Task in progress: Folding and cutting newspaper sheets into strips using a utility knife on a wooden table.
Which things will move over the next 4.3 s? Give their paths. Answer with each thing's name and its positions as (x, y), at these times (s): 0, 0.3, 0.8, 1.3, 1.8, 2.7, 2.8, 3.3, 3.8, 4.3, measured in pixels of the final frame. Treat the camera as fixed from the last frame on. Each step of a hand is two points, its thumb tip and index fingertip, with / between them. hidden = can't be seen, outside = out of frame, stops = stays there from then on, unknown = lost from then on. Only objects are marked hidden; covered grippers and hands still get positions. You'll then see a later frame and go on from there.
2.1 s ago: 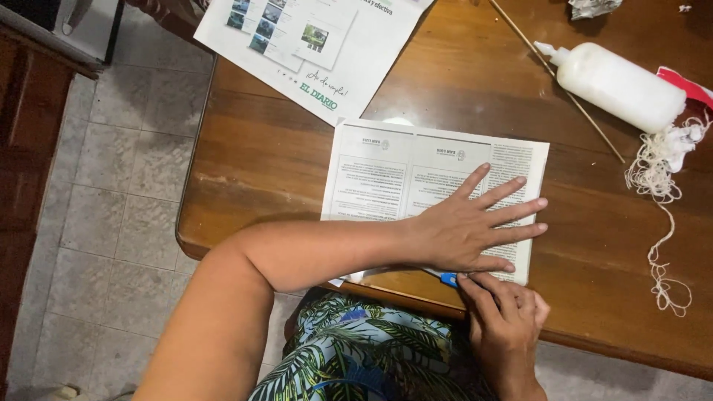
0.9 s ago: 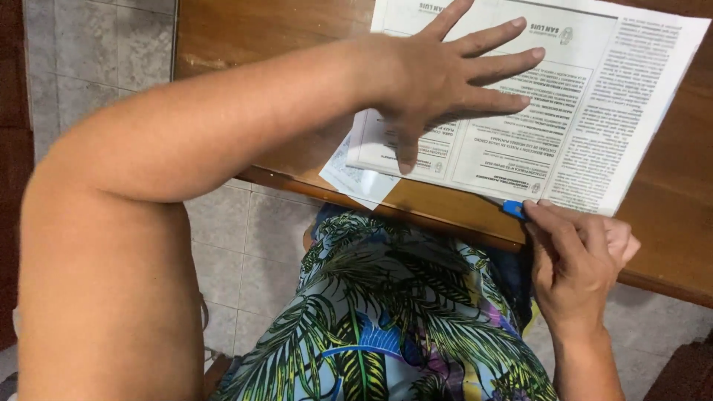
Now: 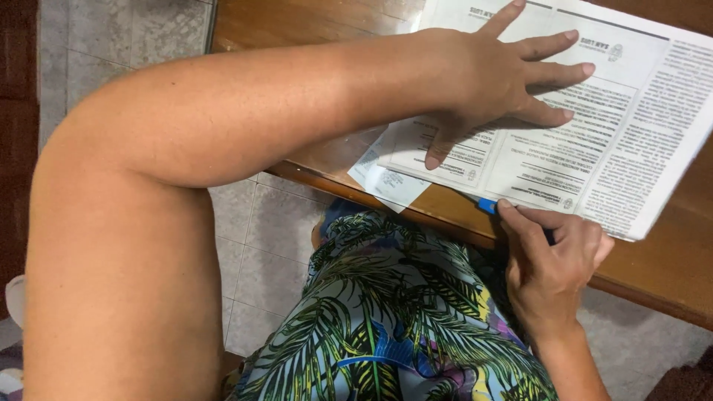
blue utility knife: (495, 208) (465, 199) (447, 195) (389, 191) outside outside stops
newspaper sheet with San Luis notices: (557, 117) (547, 113) (548, 112) (547, 118) (539, 117) (559, 130) (564, 128) outside outside (570, 162)
newspaper sheet with policiales headline: hidden hidden hidden hidden hidden hidden hidden (449, 46) outside outside
left hand: (420, 162)/(566, 118) (419, 164)/(565, 123) (422, 161)/(568, 124) (423, 165)/(566, 122) (512, 101)/(563, 26) (540, 63)/outside (541, 61)/outside outside outside (433, 192)/(448, 192)
right hand: (505, 219)/(505, 207) (480, 209)/(480, 194) (465, 205)/(460, 192) (417, 206)/(403, 187) outside (674, 197)/(670, 198) (679, 199)/(671, 207) outside outside (695, 248)/(706, 231)

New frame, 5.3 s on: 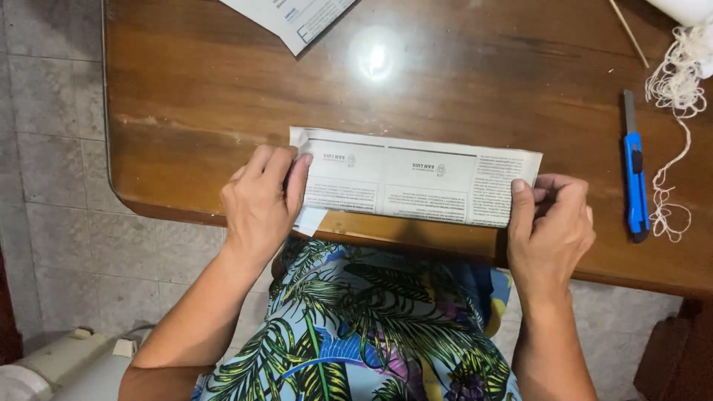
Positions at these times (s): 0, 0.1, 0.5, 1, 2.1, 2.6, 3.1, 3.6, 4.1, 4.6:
newspaper sheet with San Luis notices: (412, 180) (414, 182) (415, 185) (411, 184) (409, 188) (409, 187) (406, 185) (409, 182) (397, 186) (405, 184)
left hand: (306, 159)/(295, 163) (307, 157)/(294, 163) (302, 157)/(297, 130) (296, 162)/(309, 143) (286, 167)/(290, 145) (290, 164)/(286, 140) (288, 157)/(284, 145) (343, 187)/(286, 129) (335, 207)/(387, 174) (422, 223)/(376, 148)
right hand: (522, 185)/(543, 184) (523, 186)/(544, 171) (524, 189)/(523, 169) (526, 186)/(528, 170) (522, 190)/(529, 177) (520, 191)/(527, 177) (517, 189)/(526, 175) (461, 211)/(519, 169) (465, 209)/(514, 169) (478, 220)/(513, 168)

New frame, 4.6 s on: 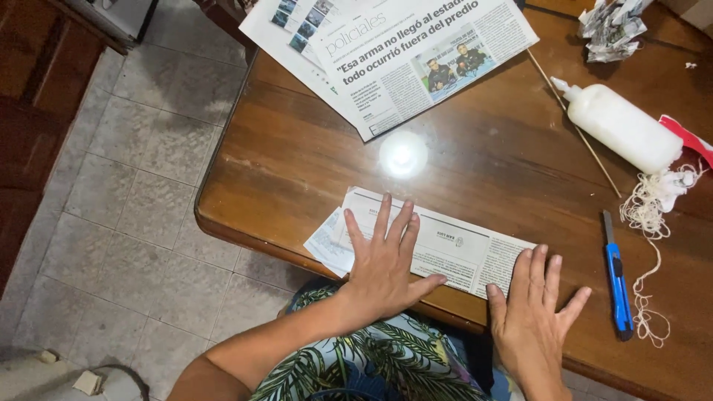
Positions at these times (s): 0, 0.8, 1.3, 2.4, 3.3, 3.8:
left hand: (447, 279)/(417, 214) (423, 277)/(423, 260) (397, 269)/(391, 271) (329, 245)/(351, 232) (493, 303)/(490, 288) (450, 284)/(453, 289)
right hand: (493, 287)/(523, 250) (445, 286)/(466, 287) (467, 297)/(471, 294) (518, 313)/(522, 323) (527, 319)/(527, 323) (511, 304)/(519, 318)

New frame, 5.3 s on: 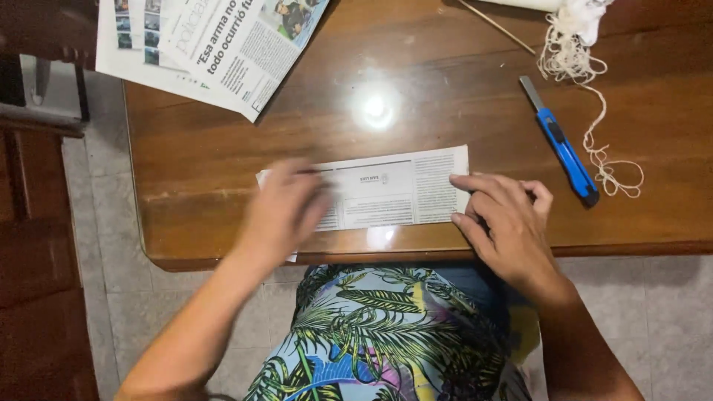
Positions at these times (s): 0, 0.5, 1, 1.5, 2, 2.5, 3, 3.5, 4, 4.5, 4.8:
blue utility knife: (558, 140) (558, 140) (568, 158) (521, 224) (513, 228) (531, 247) (531, 249) (499, 248) (448, 252) (407, 254) (401, 256)
newspaper sheet with San Luis notices: (365, 192) (364, 191) (366, 188) (374, 186) (365, 193) (383, 208) (403, 202) (399, 198) (400, 201) (410, 211) (391, 219)
left hand: (324, 197)/(323, 185) (444, 175)/(441, 149) (436, 166)/(435, 159) (434, 177)/(433, 170) (454, 227)/(482, 212) (477, 235)/(501, 212) (472, 229)/(507, 214) (473, 225)/(507, 212) (476, 223)/(508, 211) (492, 231)/(524, 216) (479, 226)/(475, 220)
right hand: (452, 215)/(475, 226) (497, 215)/(504, 175) (571, 174)/(587, 161) (535, 227)/(530, 213) (512, 237)/(507, 216) (531, 251)/(532, 236) (532, 249)/(532, 237) (502, 248)/(507, 244) (454, 249)/(457, 247) (414, 259)/(415, 251) (406, 260)/(406, 252)

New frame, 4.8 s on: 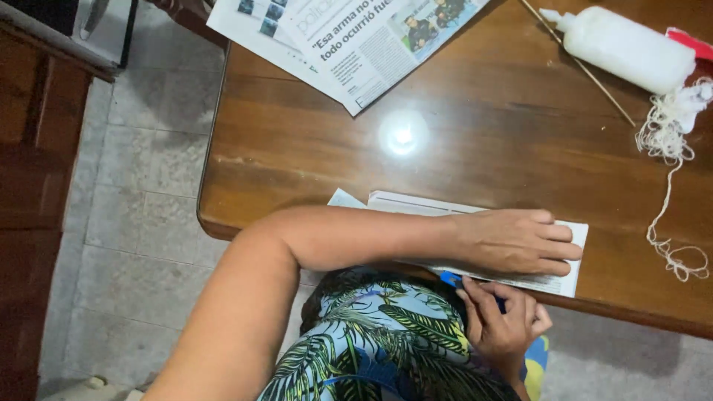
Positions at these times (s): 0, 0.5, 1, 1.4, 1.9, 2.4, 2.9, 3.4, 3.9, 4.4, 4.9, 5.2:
blue utility knife: (458, 281) (461, 275) (444, 262) (429, 255) (432, 261) (487, 197) (481, 139) (492, 105) (550, 119) stops
newspaper sheet with San Luis notices: (474, 243) (471, 238) (465, 226) (475, 222) (496, 224) (454, 167) (444, 123) (449, 98) (450, 106) stops
newspaper sheet with policiales headline: (373, 29) (373, 29) hidden hidden hidden outside outside (429, 185) (429, 186) (434, 183) (436, 177) (437, 176)
left hand: (556, 271)/(551, 264) (431, 254)/(463, 248) (440, 239)/(463, 236) (452, 237)/(477, 236) (450, 237)/(479, 227) (410, 88)/(406, 40) (394, 65)/(393, 65) (404, 256)/(405, 249) (393, 262)/(399, 252) (377, 254)/(382, 241) (346, 218)/(343, 213) (340, 191)/(332, 190)
right hand: (465, 286)/(468, 278) (465, 282)/(467, 271) (447, 257)/(449, 256) (436, 252)/(436, 250) (435, 261)/(439, 254) (475, 210)/(485, 172) (474, 148)/(476, 121) (492, 123)/(503, 96) (543, 207)/(542, 183) (500, 280)/(503, 250) (532, 241)/(526, 246) (543, 205)/(545, 212)

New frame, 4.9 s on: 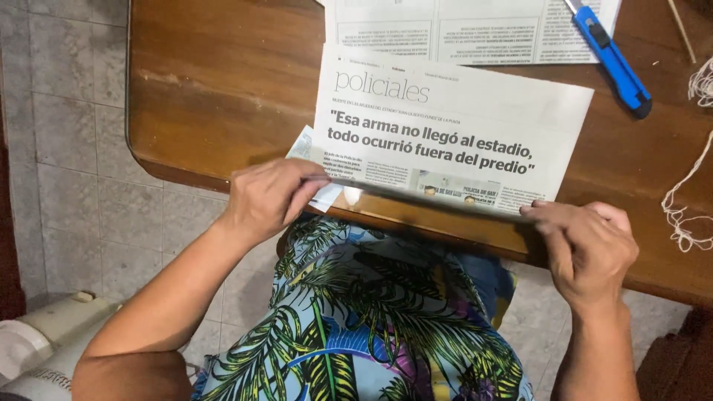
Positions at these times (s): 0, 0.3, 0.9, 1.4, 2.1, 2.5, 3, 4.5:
newspaper sheet with policiales headline: (446, 147) (447, 145) (456, 130) (460, 149) (447, 143) (446, 141) (468, 144) (502, 146)
left hand: (324, 181)/(320, 174) (316, 146)/(306, 143) (331, 92)/(318, 94) (357, 122)/(359, 94) (499, 137)/(487, 95) (515, 134)/(507, 92) (542, 134)/(573, 104) (584, 131)/(614, 130)
right hand: (543, 215)/(534, 219) (565, 173)/(565, 180) (566, 146)/(595, 136) (554, 155)/(567, 162) (569, 142)/(582, 153) (570, 141)/(589, 151) (622, 140)/(625, 146) (663, 145)/(688, 151)

